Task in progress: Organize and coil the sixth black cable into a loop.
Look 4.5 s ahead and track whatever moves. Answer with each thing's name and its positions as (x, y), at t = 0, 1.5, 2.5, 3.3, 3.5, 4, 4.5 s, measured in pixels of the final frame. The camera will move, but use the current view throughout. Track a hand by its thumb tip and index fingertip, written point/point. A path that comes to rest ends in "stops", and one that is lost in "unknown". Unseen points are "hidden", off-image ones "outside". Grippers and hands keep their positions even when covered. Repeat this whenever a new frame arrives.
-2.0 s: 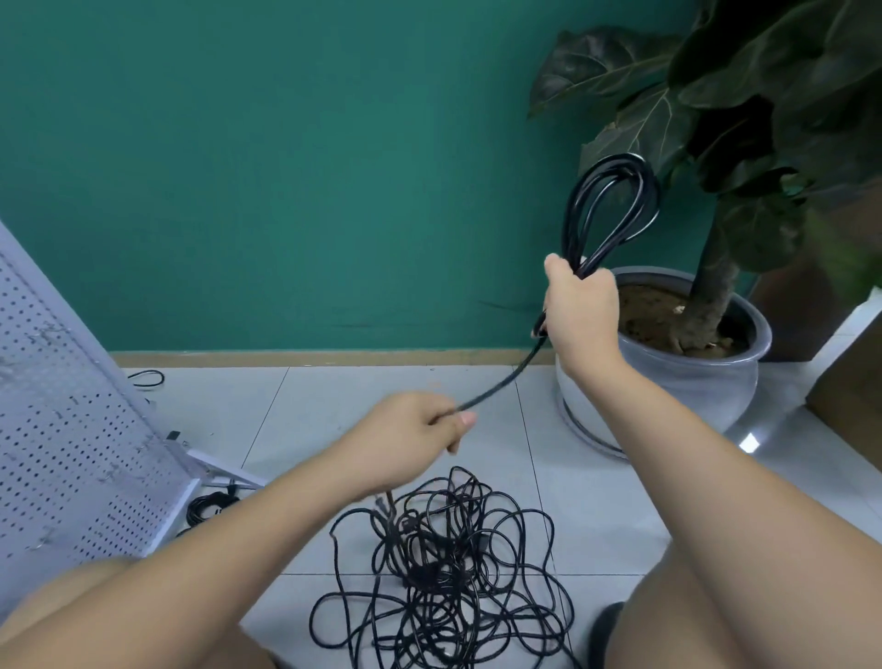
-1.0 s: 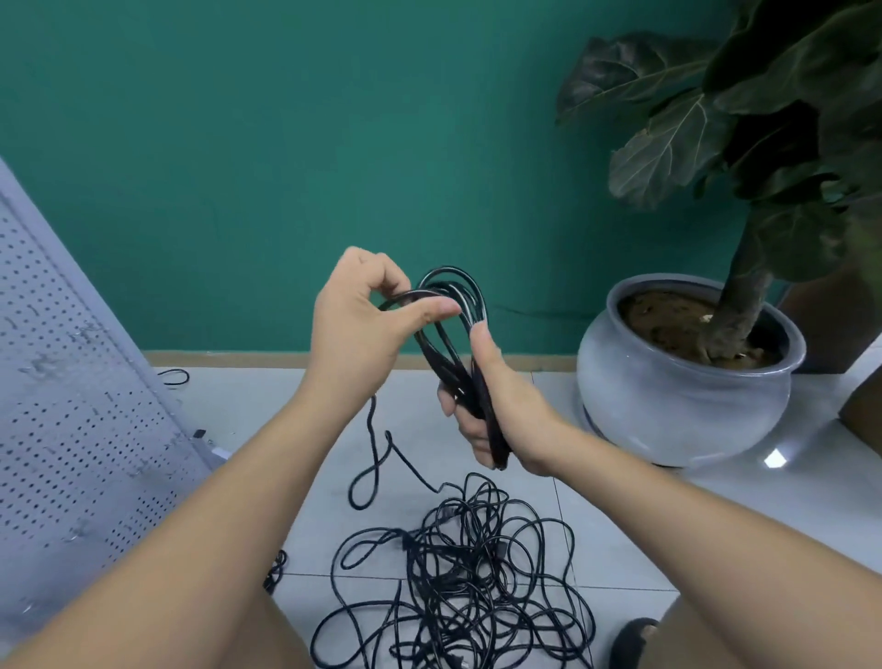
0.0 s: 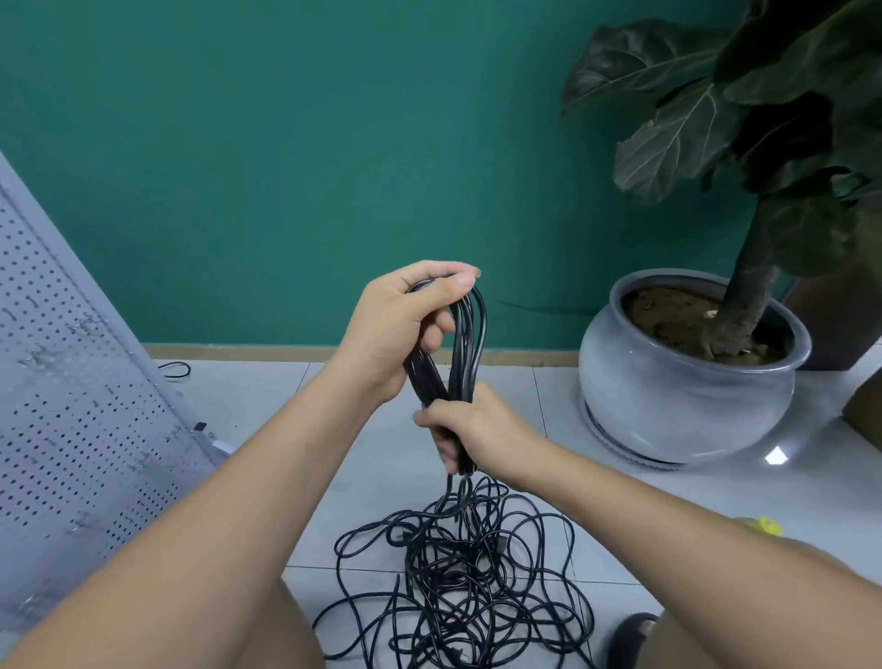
black power cable: (458, 386) (574, 294) (459, 365) (456, 386) (457, 389) (452, 407) (453, 424)
left hand: (466, 282)/(471, 281) (476, 439)/(461, 460) (435, 292)/(410, 312) (461, 292)/(450, 261) (461, 295)/(464, 287) (414, 361)/(451, 324) (427, 370)/(411, 373)
right hand: (420, 418)/(448, 441) (541, 305)/(564, 341) (463, 331)/(471, 400) (410, 426)/(430, 417) (428, 434)/(410, 429) (450, 431)/(460, 438) (431, 483)/(399, 443)

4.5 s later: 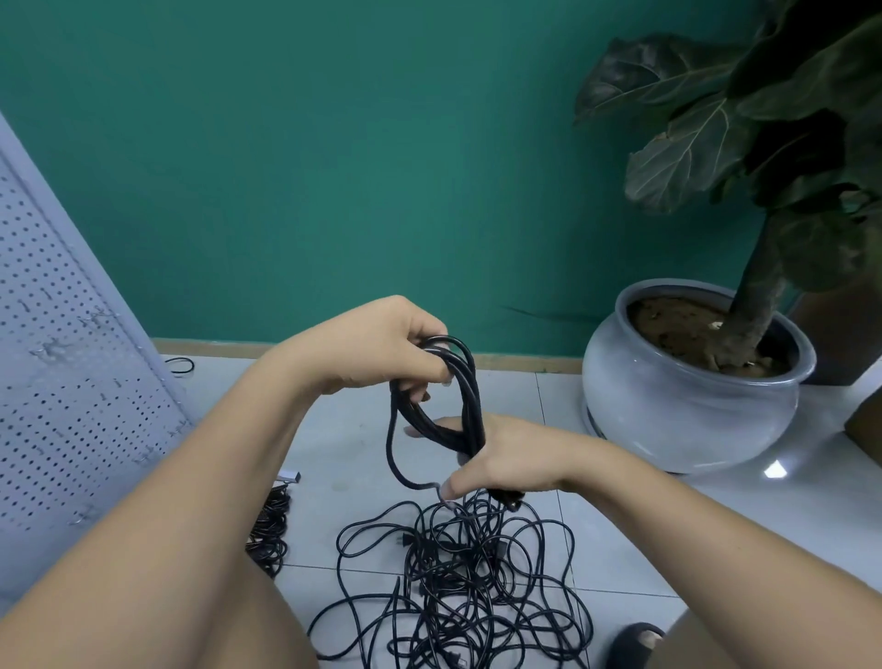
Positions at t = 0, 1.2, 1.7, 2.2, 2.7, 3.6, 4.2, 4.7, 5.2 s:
black power cable: (464, 428) (488, 374) (567, 311) (634, 287) (484, 367) (485, 379) (468, 396) (466, 379) (558, 308)
left hand: (439, 373)/(424, 376) (495, 298)/(499, 304) (530, 458)/(540, 485) (507, 420)/(461, 453) (448, 297)/(421, 311) (480, 272)/(432, 294) (497, 295)/(471, 282) (471, 259)/(456, 259) (525, 447)/(547, 441)
right hand: (440, 485)/(409, 445) (459, 406)/(491, 398) (532, 328)/(562, 348) (603, 286)/(625, 322) (475, 325)/(483, 397) (511, 319)/(469, 400) (420, 439)/(413, 420) (433, 412)/(453, 420) (523, 329)/(537, 359)

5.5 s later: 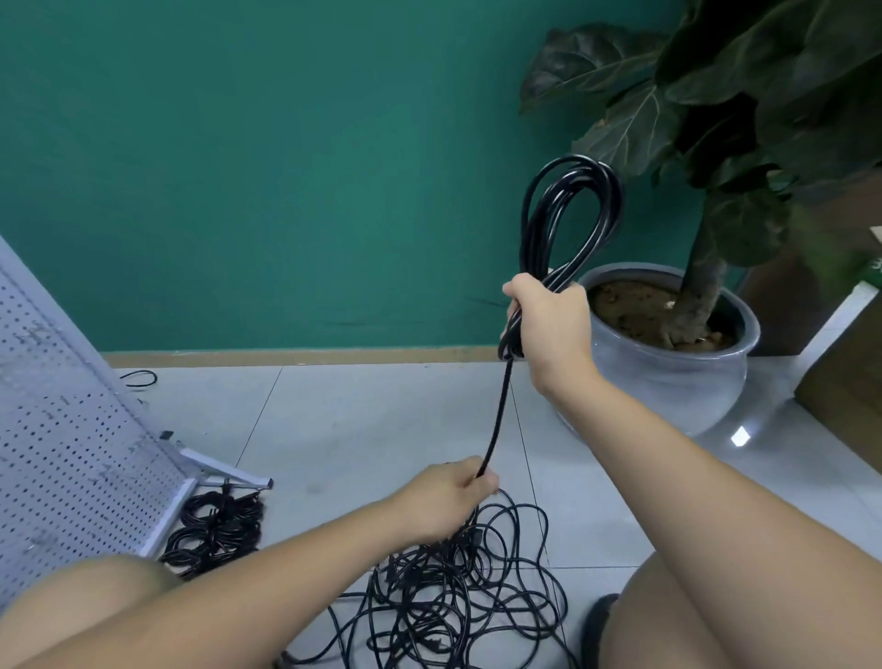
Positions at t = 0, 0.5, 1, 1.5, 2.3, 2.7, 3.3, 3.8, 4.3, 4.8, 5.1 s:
black power cable: (544, 273) (550, 288) (538, 298) (425, 375) (415, 389) (418, 380) (493, 311) (547, 292) (432, 374) stops
left hand: (493, 468)/(491, 493) (467, 383)/(438, 396) (433, 362)/(406, 377) (416, 291)/(382, 293) (430, 280)/(411, 284) (426, 263)/(405, 272) (469, 456)/(489, 440) (485, 424)/(453, 455) (416, 309)/(392, 310) (420, 308)/(398, 257) (422, 287)/(419, 285)
right hand: (509, 288)/(525, 307) (530, 303)/(552, 315) (511, 303)/(532, 328) (439, 319)/(415, 404) (393, 434)/(379, 422) (396, 426)/(410, 421) (466, 347)/(493, 349) (529, 305)/(553, 314) (412, 394)/(427, 395) (386, 401)/(405, 406) (425, 332)/(400, 367)

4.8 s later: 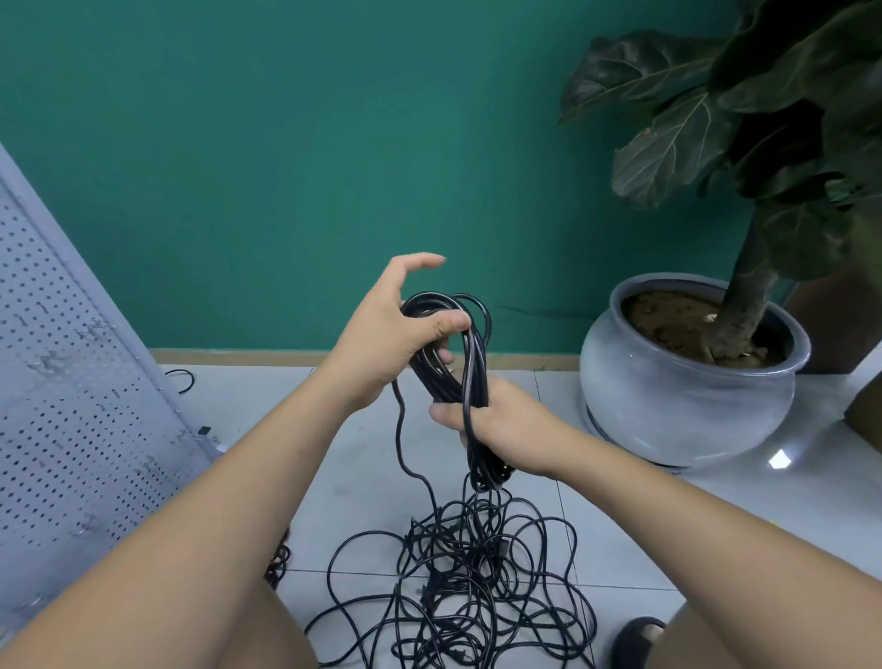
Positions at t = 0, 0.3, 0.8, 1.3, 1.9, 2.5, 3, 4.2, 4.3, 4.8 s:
black power cable: (469, 390) (472, 386) (465, 396) (466, 389) (474, 391) (527, 316) (587, 289) (468, 396) (467, 398) (457, 402)
left hand: (464, 316)/(443, 265) (468, 295)/(463, 293) (477, 302)/(462, 291) (486, 292)/(468, 279) (482, 297)/(483, 296) (493, 393)/(522, 414) (532, 512)/(505, 533) (460, 292)/(425, 309) (463, 295)/(423, 301) (476, 305)/(462, 295)
right hand: (428, 407)/(446, 413) (470, 341)/(441, 375) (425, 434)/(451, 426) (444, 429)/(454, 429) (434, 439)/(442, 431) (492, 336)/(507, 352) (552, 304)/(553, 327) (485, 319)/(446, 392) (459, 325)/(439, 403) (435, 445)/(449, 441)

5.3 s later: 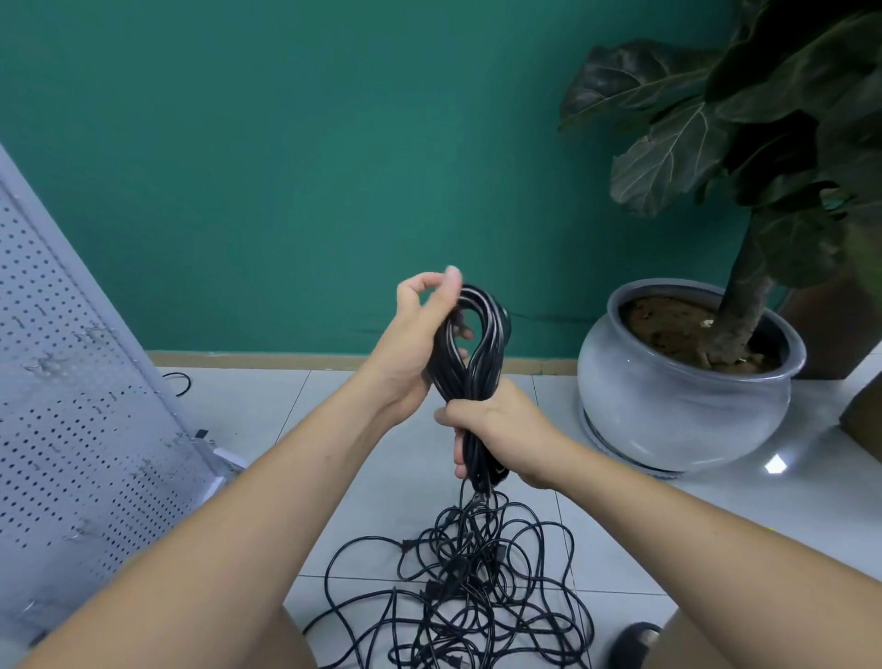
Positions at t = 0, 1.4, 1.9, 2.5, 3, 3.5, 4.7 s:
black power cable: (474, 389) (501, 367) (470, 399) (460, 453) (468, 455) (476, 437) (459, 438)
left hand: (458, 271)/(453, 290) (476, 363)/(464, 366) (471, 336)/(431, 328) (457, 344)/(435, 341) (451, 367)/(464, 351) (446, 393)/(416, 376) (465, 397)/(461, 399)
right hand: (446, 416)/(461, 418) (460, 359)/(480, 396) (467, 336)/(439, 436) (475, 498)/(483, 504) (487, 493)/(497, 491) (486, 478)/(493, 472) (468, 473)/(493, 451)

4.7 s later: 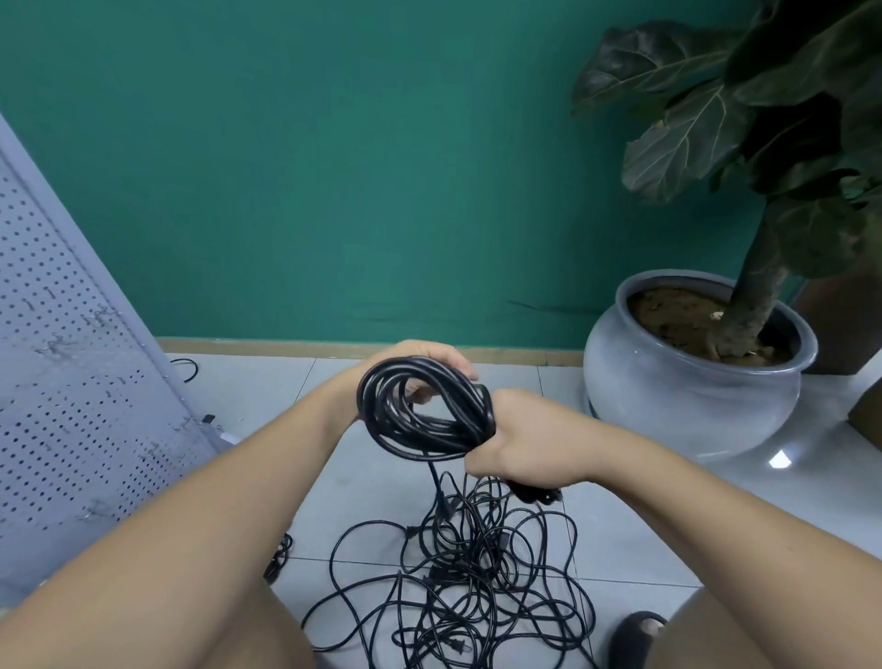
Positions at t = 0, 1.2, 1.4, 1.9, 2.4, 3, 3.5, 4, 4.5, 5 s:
black power cable: (466, 425) (475, 440) (451, 476) (479, 410) (553, 350) (476, 443) (459, 421) (481, 411) (493, 404) (491, 402)
left hand: (472, 384)/(468, 386) (500, 382)/(477, 389) (481, 400)/(463, 397) (440, 390)/(462, 392) (517, 402)/(520, 426) (492, 420)/(485, 408) (485, 384)/(466, 322) (453, 396)/(451, 359) (474, 363)/(450, 356) (475, 361)/(459, 346)
right hand: (475, 460)/(500, 438) (495, 453)/(510, 455) (466, 489)/(490, 488) (499, 445)/(531, 434) (562, 373)/(580, 379) (486, 447)/(496, 433) (465, 384)/(481, 421) (496, 350)/(501, 399) (493, 341)/(501, 385) (485, 362)/(493, 396)

